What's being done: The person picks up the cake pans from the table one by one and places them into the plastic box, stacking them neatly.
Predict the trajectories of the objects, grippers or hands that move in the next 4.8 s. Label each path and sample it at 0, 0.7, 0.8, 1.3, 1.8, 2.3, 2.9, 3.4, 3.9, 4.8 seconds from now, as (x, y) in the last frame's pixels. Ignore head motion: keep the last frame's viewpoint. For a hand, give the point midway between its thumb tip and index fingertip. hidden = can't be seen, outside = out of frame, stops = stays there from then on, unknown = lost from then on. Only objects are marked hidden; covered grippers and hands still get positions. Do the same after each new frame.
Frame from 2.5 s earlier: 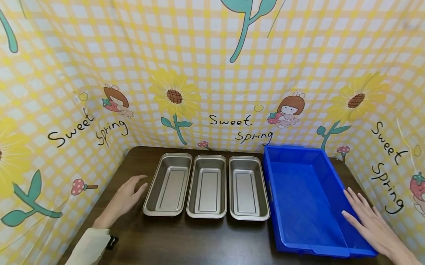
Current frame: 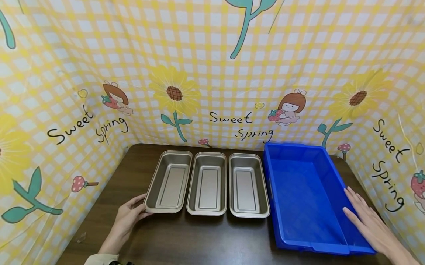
metal loaf cake pan: (169, 181) (169, 181) (169, 181) (169, 181) (166, 181) (162, 178) (169, 171) (194, 166) (221, 166) (276, 172)
left hand: (141, 200) (142, 202) (143, 201) (143, 198) (140, 198) (134, 196) (142, 189) (167, 182) (193, 179) (249, 185)

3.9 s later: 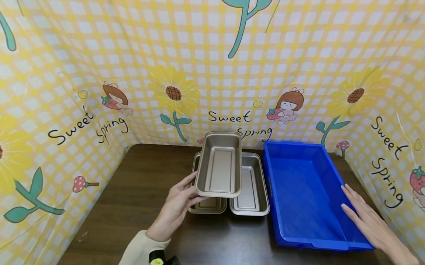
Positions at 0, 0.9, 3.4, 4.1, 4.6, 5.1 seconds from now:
metal loaf cake pan: (220, 165) (275, 170) hidden (312, 186) stops
left hand: (192, 178) (248, 183) unknown

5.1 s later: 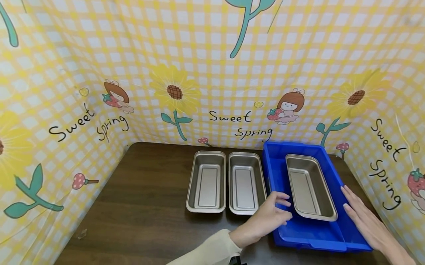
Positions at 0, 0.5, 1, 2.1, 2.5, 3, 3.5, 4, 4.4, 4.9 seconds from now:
left hand: (284, 206) (256, 204) (230, 200) (201, 203) (190, 203) (176, 202) (176, 204) (178, 203) (180, 200) (182, 198)

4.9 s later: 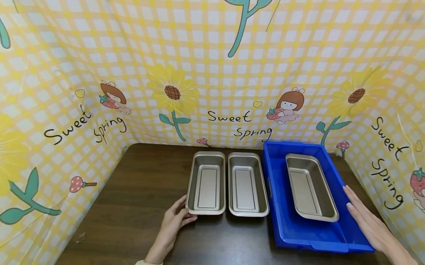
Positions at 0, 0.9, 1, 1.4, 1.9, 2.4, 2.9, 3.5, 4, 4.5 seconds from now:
metal loaf cake pan: (207, 183) (206, 183) (206, 183) (206, 183) (203, 183) (202, 182) (201, 181) (201, 178) (204, 174) (213, 170)
left hand: (181, 200) (183, 200) (183, 200) (183, 200) (179, 199) (179, 199) (177, 198) (177, 195) (180, 191) (187, 187)

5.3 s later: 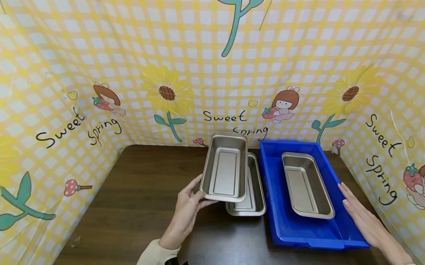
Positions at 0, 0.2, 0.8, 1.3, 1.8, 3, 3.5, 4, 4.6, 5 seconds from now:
metal loaf cake pan: (225, 167) (232, 167) (249, 168) (269, 164) (288, 167) (307, 177) (310, 180) stops
left hand: (198, 181) (204, 181) (221, 178) (239, 175) (260, 175) (280, 187) (285, 189) (288, 190) stops

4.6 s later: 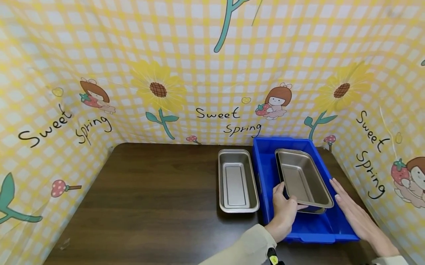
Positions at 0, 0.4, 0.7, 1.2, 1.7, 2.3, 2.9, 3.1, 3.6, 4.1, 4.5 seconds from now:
left hand: (283, 189) (283, 187) (283, 188) (279, 189) (281, 195) (283, 197) (284, 193) (282, 191) (266, 186) (241, 183) (224, 185)

